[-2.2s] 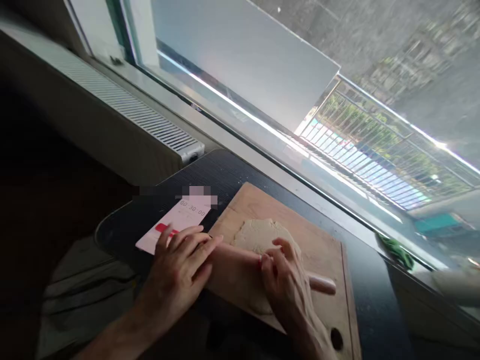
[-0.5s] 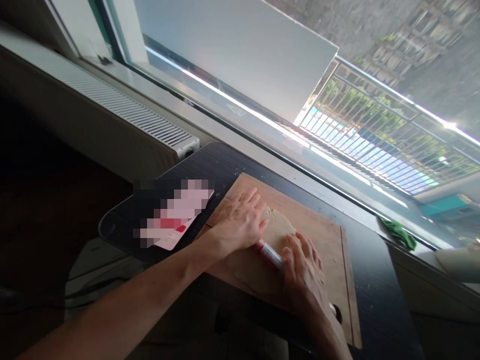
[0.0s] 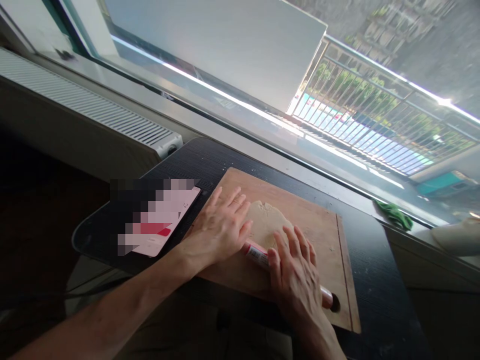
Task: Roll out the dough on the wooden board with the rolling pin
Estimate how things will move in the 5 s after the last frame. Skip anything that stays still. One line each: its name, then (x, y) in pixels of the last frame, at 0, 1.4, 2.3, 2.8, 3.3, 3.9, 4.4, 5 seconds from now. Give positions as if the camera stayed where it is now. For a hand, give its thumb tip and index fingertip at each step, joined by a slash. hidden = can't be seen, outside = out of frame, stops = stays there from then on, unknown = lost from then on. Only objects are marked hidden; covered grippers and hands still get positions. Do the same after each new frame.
wooden rolling pin with red and white label: (261, 256) (259, 260) (256, 274) (256, 272) (258, 268) (261, 252) (260, 256) (263, 248)
left hand: (250, 222)/(252, 206) (250, 242)/(253, 219) (244, 259)/(251, 231) (245, 262)/(252, 234) (252, 258)/(256, 231) (264, 235)/(268, 212) (263, 245)/(268, 217) (269, 229)/(273, 203)
right hand: (274, 254)/(275, 234) (273, 275)/(278, 249) (270, 299)/(281, 264) (270, 305)/(282, 268) (272, 299)/(284, 263) (283, 263)/(290, 240) (287, 261)/(291, 242) (294, 241)/(297, 227)

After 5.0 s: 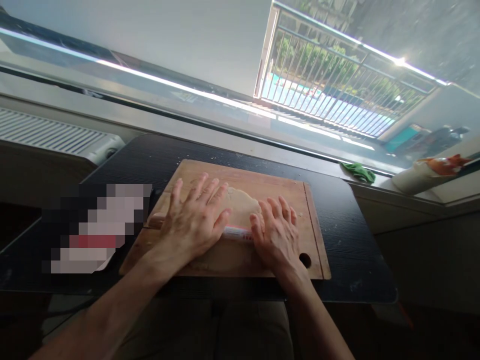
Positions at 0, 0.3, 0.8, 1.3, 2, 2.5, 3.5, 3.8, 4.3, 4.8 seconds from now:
wooden rolling pin with red and white label: (225, 231) (221, 244) (221, 241) (227, 231) (220, 242) (220, 233) (224, 225) (227, 216) (225, 215) (224, 220)
left hand: (227, 211)/(228, 186) (221, 240)/(224, 211) (223, 237)/(225, 208) (230, 223)/(228, 197) (215, 253)/(220, 220) (218, 243)/(221, 218) (220, 232)/(223, 210) (225, 216)/(228, 199) (224, 220)/(224, 196) (220, 217)/(222, 202)
right hand: (256, 217)/(260, 203) (252, 243)/(255, 223) (256, 236)/(257, 218) (259, 217)/(262, 204) (254, 242)/(252, 226) (255, 230)/(256, 213) (254, 220)/(255, 207) (256, 204)/(258, 193) (255, 202)/(257, 191) (253, 210)/(253, 200)

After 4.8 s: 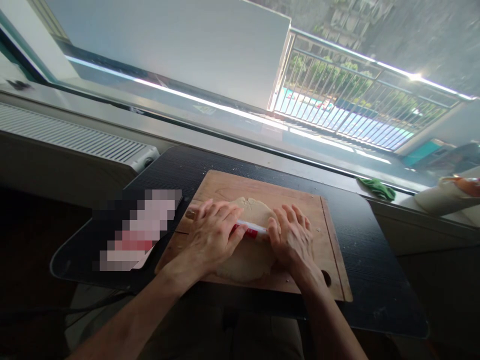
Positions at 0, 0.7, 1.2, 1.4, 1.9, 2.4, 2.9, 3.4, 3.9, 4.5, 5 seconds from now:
wooden rolling pin with red and white label: (247, 229) (250, 222) (250, 221) (241, 236) (241, 231) (243, 231) (243, 228) (243, 221) (244, 218) (242, 225) (246, 212)
left hand: (245, 227)/(245, 212) (246, 214)/(245, 203) (247, 208)/(245, 203) (235, 234)/(238, 216) (235, 227)/(238, 213) (234, 227)/(236, 213) (235, 220)/(235, 209) (236, 216)/(234, 208) (235, 205)/(232, 198) (231, 215)/(233, 207) (235, 195)/(235, 192)
right hand: (274, 222)/(273, 212) (275, 214)/(275, 204) (274, 209)/(276, 199) (267, 237)/(265, 224) (268, 229)/(266, 218) (269, 227)/(267, 215) (270, 218)/(268, 210) (269, 209)/(268, 202) (268, 201)/(269, 193) (267, 211)/(266, 202) (274, 193)/(272, 184)

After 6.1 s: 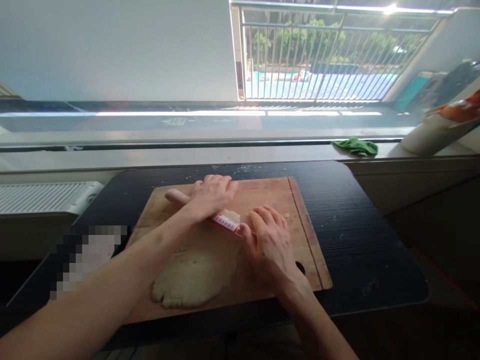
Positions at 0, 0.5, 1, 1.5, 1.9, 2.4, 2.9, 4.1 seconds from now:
wooden rolling pin with red and white label: (223, 222) (220, 229) (218, 238) (214, 238) (227, 220) (231, 219) (231, 218) (186, 248)
left hand: (235, 183)/(232, 185) (232, 188)/(230, 182) (227, 204)/(228, 193) (222, 217)/(226, 200) (238, 193)/(236, 184) (242, 188)/(237, 178) (245, 188)/(237, 177) (173, 249)/(176, 221)
right hand: (243, 226)/(247, 221) (246, 241)/(240, 234) (235, 262)/(234, 242) (237, 265)/(236, 243) (255, 243)/(252, 228) (257, 241)/(255, 227) (260, 241)/(257, 227) (214, 243)/(226, 223)

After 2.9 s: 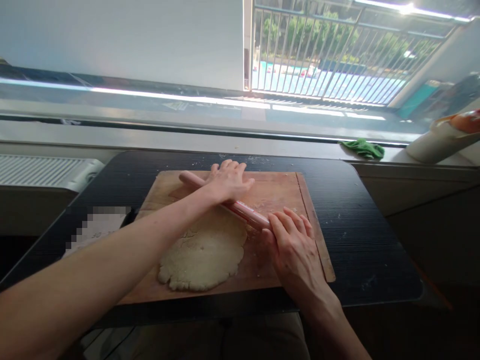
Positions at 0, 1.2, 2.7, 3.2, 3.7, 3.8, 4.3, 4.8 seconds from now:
wooden rolling pin with red and white label: (239, 208) (194, 233) (188, 237) (188, 239) (188, 240) (186, 251) (186, 242) (189, 226)
left hand: (253, 179)/(245, 167) (181, 233)/(185, 205) (181, 244)/(187, 222) (178, 249)/(187, 229) (177, 249)/(184, 230) (175, 263)/(184, 245) (177, 252)/(185, 234) (177, 236)/(183, 223)
right hand: (269, 232)/(266, 219) (224, 231)/(235, 212) (224, 199)/(227, 186) (229, 207)/(231, 191) (228, 203)/(229, 190) (235, 227)/(234, 209) (223, 205)/(224, 195) (212, 184)/(216, 176)

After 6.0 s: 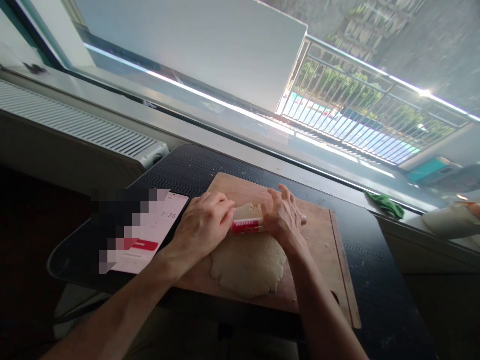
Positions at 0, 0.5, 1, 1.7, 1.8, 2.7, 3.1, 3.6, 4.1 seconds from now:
wooden rolling pin with red and white label: (246, 225) (248, 221) (250, 220) (250, 231) (248, 241) (254, 212) (252, 242) (250, 250) (252, 244)
left hand: (233, 210)/(235, 207) (239, 201)/(240, 193) (243, 194)/(243, 189) (241, 213)/(243, 205) (238, 232)/(242, 215) (253, 187)/(249, 181) (240, 237)/(245, 216) (228, 256)/(240, 236) (236, 253)/(246, 234)
right hand: (268, 201)/(268, 191) (271, 202)/(272, 193) (272, 203)/(273, 195) (272, 224)/(270, 215) (267, 246)/(270, 228) (274, 201)/(275, 200) (272, 259)/(274, 235) (290, 254)/(281, 250) (292, 237)/(289, 249)

